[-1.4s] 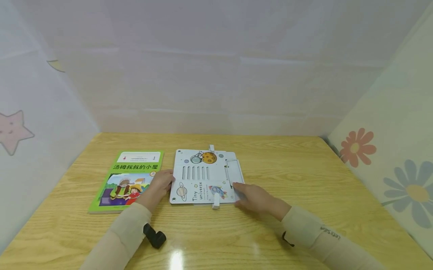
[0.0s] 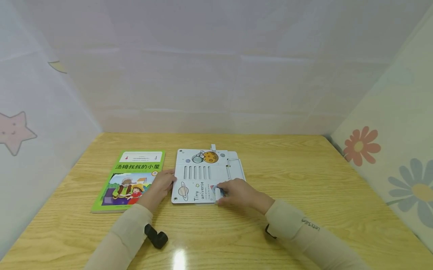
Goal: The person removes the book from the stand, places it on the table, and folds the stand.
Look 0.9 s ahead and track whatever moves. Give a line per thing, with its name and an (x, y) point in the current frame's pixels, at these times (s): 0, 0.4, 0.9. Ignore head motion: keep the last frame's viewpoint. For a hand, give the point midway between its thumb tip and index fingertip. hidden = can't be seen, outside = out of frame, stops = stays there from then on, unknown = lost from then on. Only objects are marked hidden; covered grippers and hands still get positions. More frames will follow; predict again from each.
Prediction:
right hand: (221, 198) (222, 190) (221, 155)

